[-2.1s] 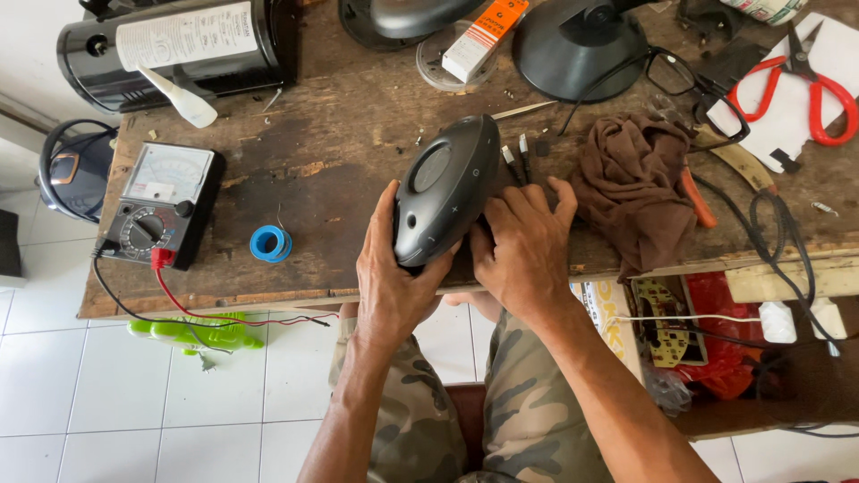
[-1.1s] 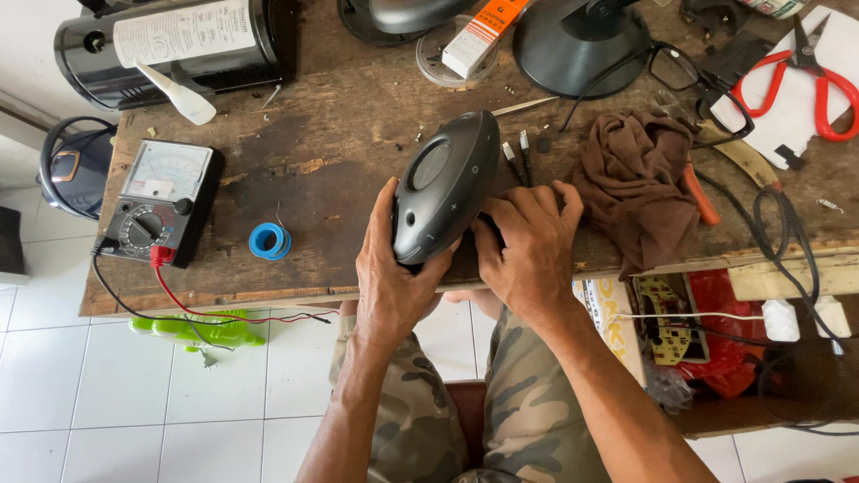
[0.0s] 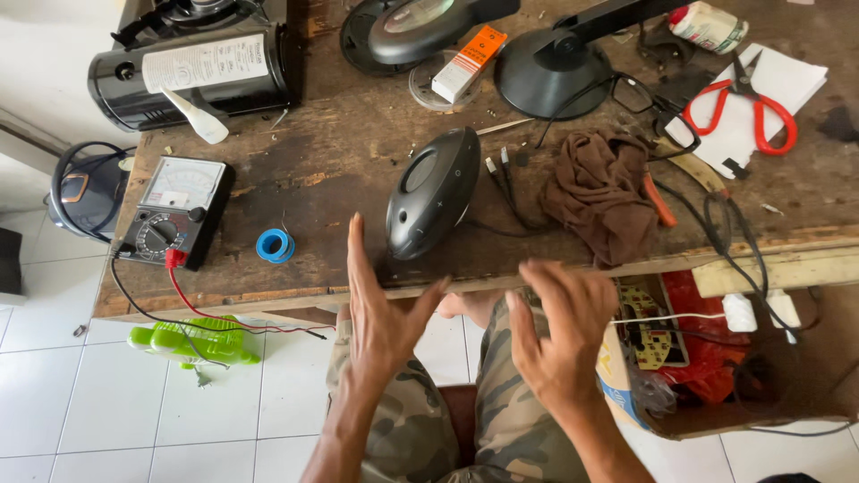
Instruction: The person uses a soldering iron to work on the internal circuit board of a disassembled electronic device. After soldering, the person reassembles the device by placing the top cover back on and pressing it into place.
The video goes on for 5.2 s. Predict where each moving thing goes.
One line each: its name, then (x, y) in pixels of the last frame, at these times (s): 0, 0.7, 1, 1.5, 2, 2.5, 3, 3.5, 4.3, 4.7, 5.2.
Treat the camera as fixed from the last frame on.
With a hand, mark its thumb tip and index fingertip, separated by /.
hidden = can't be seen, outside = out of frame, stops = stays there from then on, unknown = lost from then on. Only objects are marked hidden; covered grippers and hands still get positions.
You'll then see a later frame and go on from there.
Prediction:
left hand: (447, 286)/(351, 224) (385, 443)/(364, 410) (402, 442)/(369, 399) (395, 444)/(368, 401) (394, 445)/(369, 401) (393, 447)/(368, 403) (394, 446)/(369, 401) (405, 397)/(344, 343) (442, 244)/(391, 182) stops
right hand: (509, 296)/(522, 269) (514, 427)/(538, 373) (517, 421)/(544, 364) (529, 410)/(548, 362) (530, 409)/(548, 362) (530, 409)/(548, 363) (532, 409)/(548, 364) (522, 386)/(537, 355) (466, 219)/(470, 215) (479, 220)/(486, 177) (481, 206)/(458, 167)

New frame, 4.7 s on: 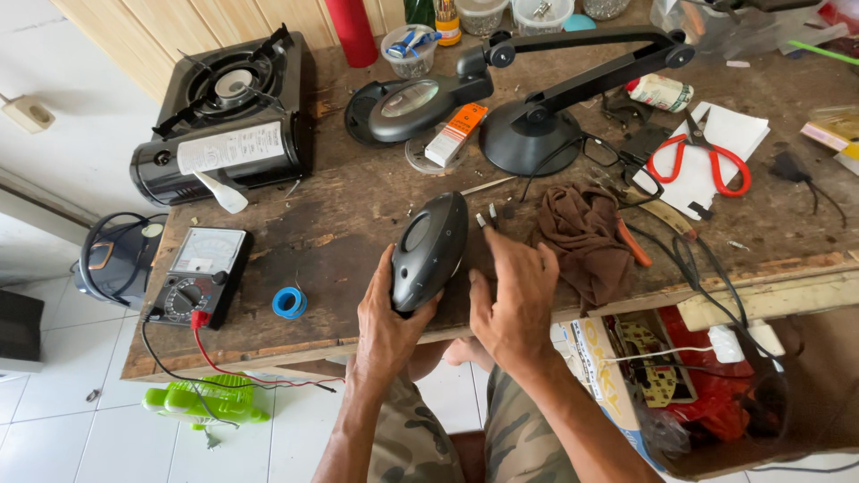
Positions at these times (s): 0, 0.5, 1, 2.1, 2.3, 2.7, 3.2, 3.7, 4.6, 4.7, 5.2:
dark grey oval electronic device: (429, 251) (433, 254) (434, 255) (439, 246) (440, 244) (436, 240) (435, 241) (444, 241) (449, 240) stops
right hand: (473, 273)/(476, 235) (472, 262)/(449, 230) (478, 385)/(466, 365) (467, 357)/(466, 353) (469, 300)/(480, 282) (460, 276)/(467, 259) (440, 394)/(435, 394) (454, 435)/(452, 432) stops

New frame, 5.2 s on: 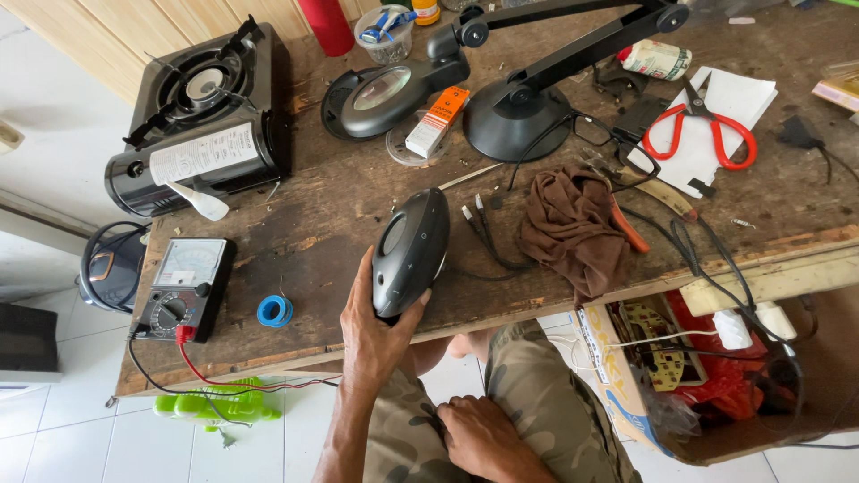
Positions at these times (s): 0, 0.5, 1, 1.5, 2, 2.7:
black cable with metal plug: (722, 248) (722, 248) (722, 248) (722, 248) (722, 248) (740, 273)
right hand: (455, 427)/(454, 431) (439, 373)/(438, 372) (454, 273)/(457, 264) (450, 273)/(453, 262) (812, 385)/(836, 383) (793, 361)/(784, 362)

